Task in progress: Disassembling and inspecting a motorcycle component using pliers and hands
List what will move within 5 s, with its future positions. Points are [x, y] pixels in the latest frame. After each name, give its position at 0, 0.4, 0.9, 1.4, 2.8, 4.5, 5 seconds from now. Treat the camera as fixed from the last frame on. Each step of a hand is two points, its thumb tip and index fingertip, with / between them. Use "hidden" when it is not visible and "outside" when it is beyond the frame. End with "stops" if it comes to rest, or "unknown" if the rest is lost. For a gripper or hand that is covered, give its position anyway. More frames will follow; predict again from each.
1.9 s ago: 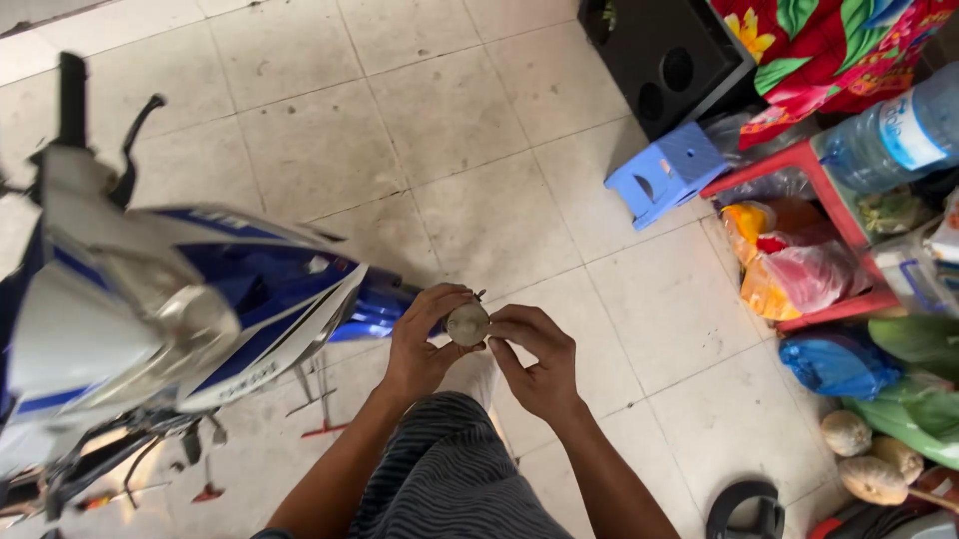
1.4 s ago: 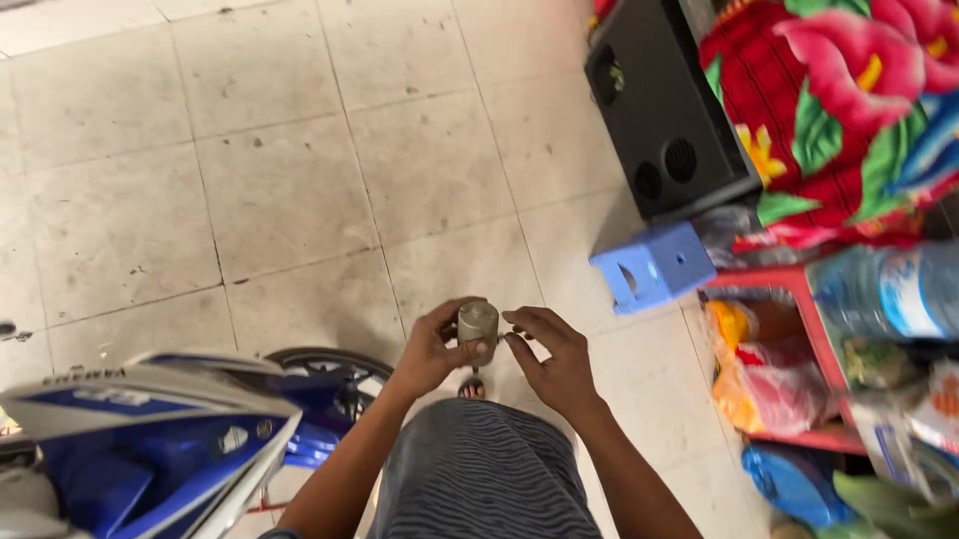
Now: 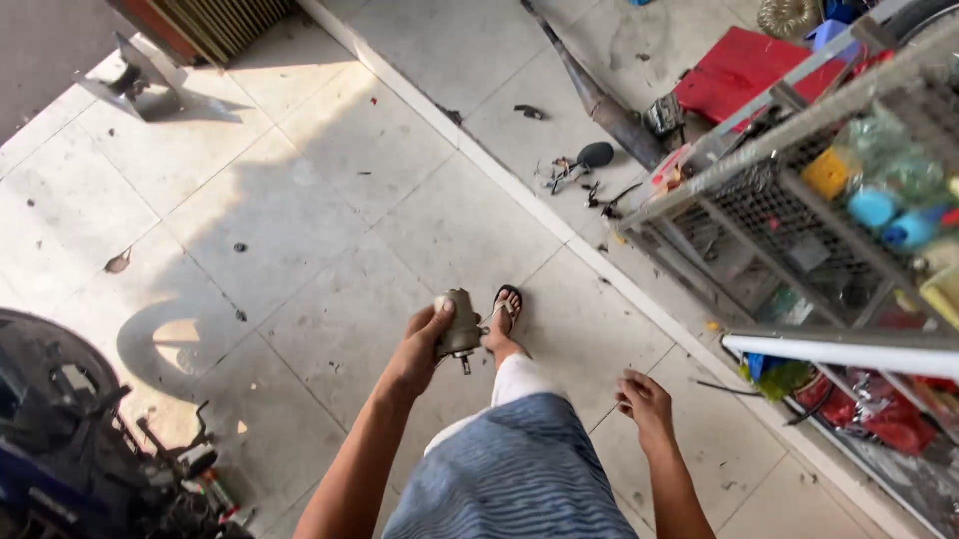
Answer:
cylindrical metal starter motor: [457, 325] [451, 61] outside outside outside outside outside
left hand: [445, 306]/[464, 312] [464, 53]/[459, 55] outside outside outside outside outside
right hand: [624, 386]/[624, 376] [562, 7]/outside outside outside outside outside unknown

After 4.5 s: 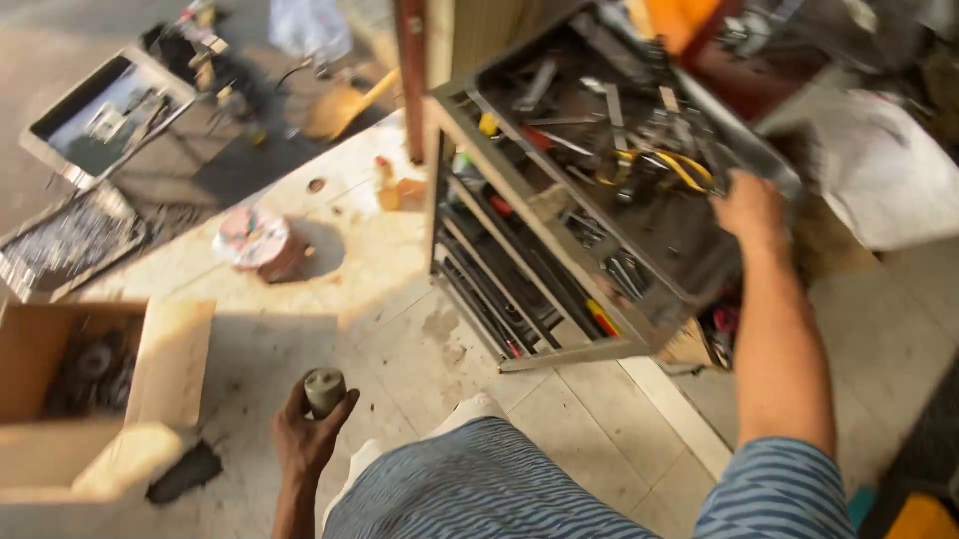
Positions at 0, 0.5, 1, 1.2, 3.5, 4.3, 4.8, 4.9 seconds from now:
cylindrical metal starter motor: [324, 392] outside outside [143, 510] [207, 382] [245, 432] [224, 430] [224, 430]
steel locking pliers: [719, 168] [639, 205] [543, 250] [290, 185] hidden [278, 397] [270, 409] [265, 419]
left hand: [354, 397]/[318, 375] [246, 519]/[212, 520] outside [173, 491]/[175, 492] [229, 382]/[218, 376] [250, 431]/[244, 426] [266, 414]/[273, 415] [260, 410]/[266, 410]

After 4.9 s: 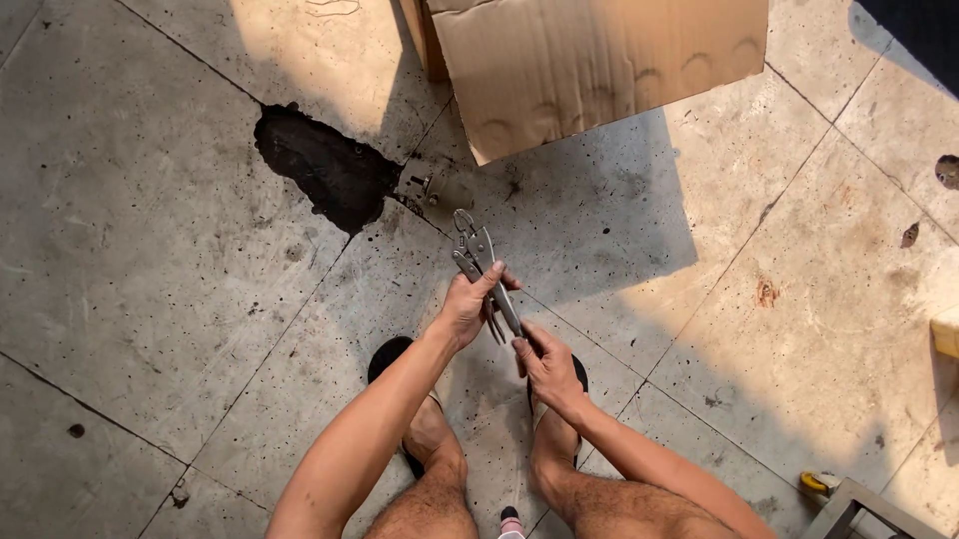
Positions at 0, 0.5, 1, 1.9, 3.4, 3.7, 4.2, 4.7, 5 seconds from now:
cylindrical metal starter motor: [442, 193] [442, 193] [442, 193] [443, 219] [468, 242] [468, 242] [470, 247] [471, 264] [473, 266]
steel locking pliers: [485, 279] [485, 254] [492, 262] [538, 299] [508, 304] [507, 307] [507, 311] [506, 328] [504, 333]
left hand: [501, 264]/[502, 271] [499, 248]/[501, 245] [518, 264]/[519, 258] [471, 255]/[466, 216] [452, 252]/[471, 232] [451, 247]/[470, 235] [451, 256]/[472, 240] [472, 261]/[479, 257] [479, 261]/[480, 258]
right hand: [518, 339]/[514, 319] [544, 312]/[531, 292] [528, 332]/[518, 320] [521, 354]/[510, 347] [531, 368]/[504, 338] [530, 366]/[505, 343] [530, 368]/[506, 351] [526, 396]/[508, 385] [520, 396]/[504, 383]

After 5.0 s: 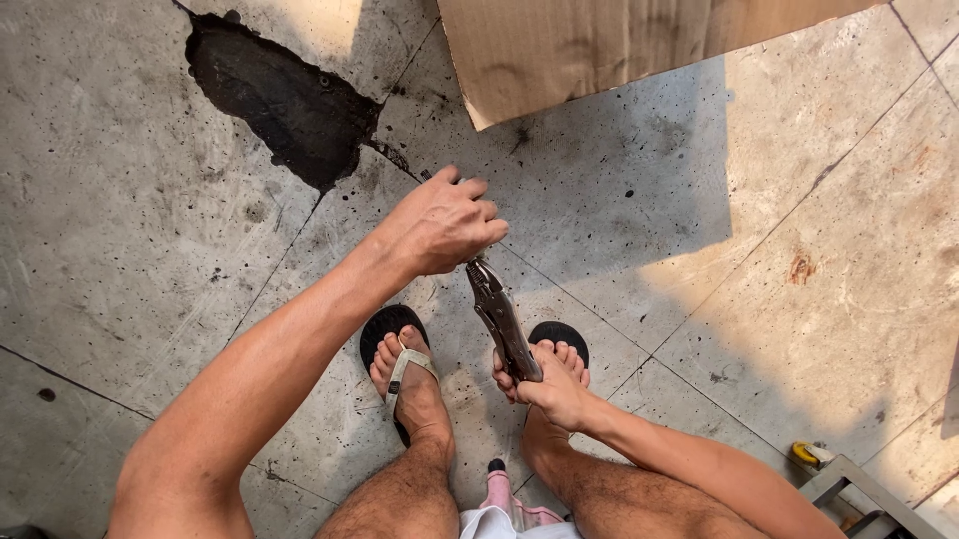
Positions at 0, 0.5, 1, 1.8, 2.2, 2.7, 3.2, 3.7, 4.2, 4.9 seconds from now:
cylindrical metal starter motor: [468, 243] [461, 229] [423, 255] [446, 227] [451, 232] [447, 235] [440, 255] [426, 230] [472, 254] outside
steel locking pliers: [501, 320] [498, 315] [493, 296] [520, 307] [519, 311] [509, 319] [504, 300] [541, 247] [559, 248] [559, 248]
left hand: [475, 235]/[476, 232] [470, 235]/[472, 233] [423, 250]/[429, 245] [473, 229]/[466, 222] [484, 224]/[475, 224] [489, 226]/[476, 237] [448, 259]/[447, 257] [426, 248]/[441, 216] [489, 240]/[482, 243] outside
right hand: [515, 394]/[498, 377] [508, 368]/[505, 361] [542, 337]/[534, 281] [545, 369]/[508, 345] [546, 376]/[498, 351] [521, 393]/[510, 374] [532, 340]/[534, 309] [580, 279]/[580, 249] [512, 249]/[507, 277] outside

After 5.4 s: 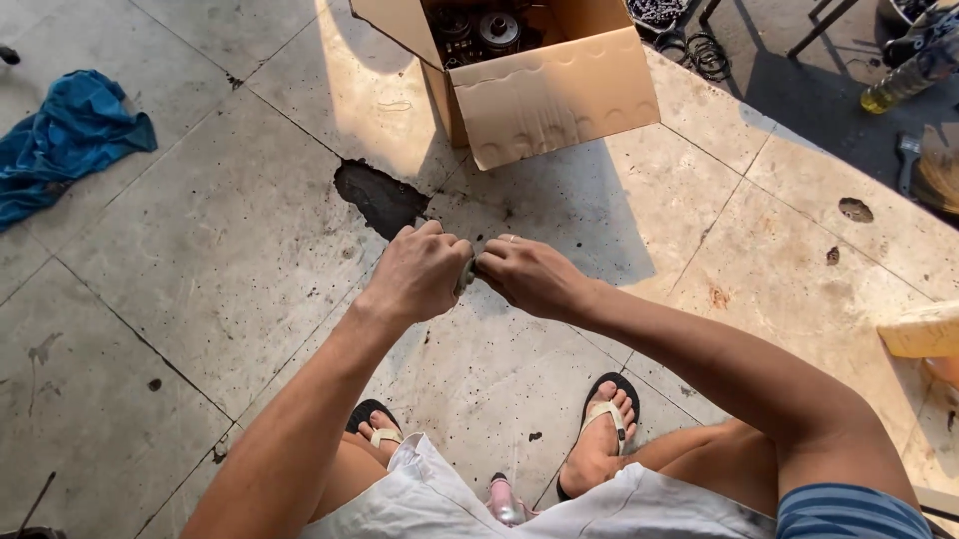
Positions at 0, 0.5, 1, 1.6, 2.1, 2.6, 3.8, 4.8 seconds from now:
cylindrical metal starter motor: [457, 271] [462, 238] [474, 240] [463, 229] [465, 224] [461, 219] stops
left hand: [445, 272]/[451, 263] [458, 237]/[463, 231] [471, 232]/[476, 233] [459, 222]/[465, 225] [462, 227]/[465, 226] [459, 217]/[463, 219] [458, 211]/[461, 211] [451, 212]/[456, 215]
right hand: [483, 265]/[493, 272] [492, 234]/[511, 241] [500, 241]/[512, 261] [495, 228]/[501, 249] [503, 231]/[507, 235] [491, 222]/[488, 238] [495, 219]/[498, 217] [490, 219]/[493, 219]

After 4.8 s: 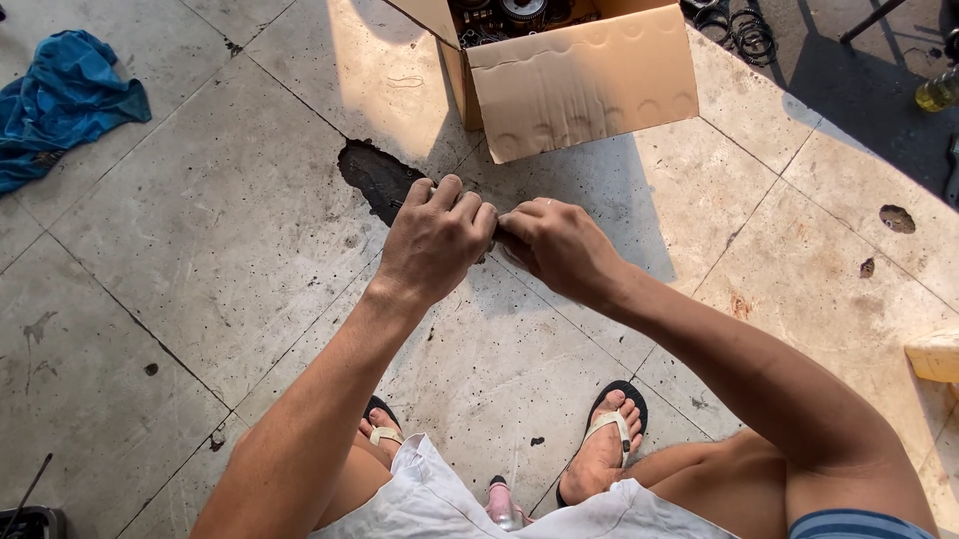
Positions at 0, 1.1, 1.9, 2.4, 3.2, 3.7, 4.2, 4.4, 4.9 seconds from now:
left hand: [462, 223]/[468, 228] [463, 230]/[466, 236] [457, 231]/[462, 236] [463, 236]/[467, 241] [472, 229]/[474, 240] [472, 220]/[468, 232] [474, 216]/[473, 228] [470, 213]/[471, 226] [449, 238]/[453, 231]
right hand: [506, 236]/[509, 234] [496, 246]/[500, 273] [498, 244]/[507, 251] [501, 251]/[503, 261] [506, 251]/[510, 271] [503, 233]/[508, 261] [507, 233]/[511, 254] [502, 232]/[502, 245] [545, 245]/[548, 254]

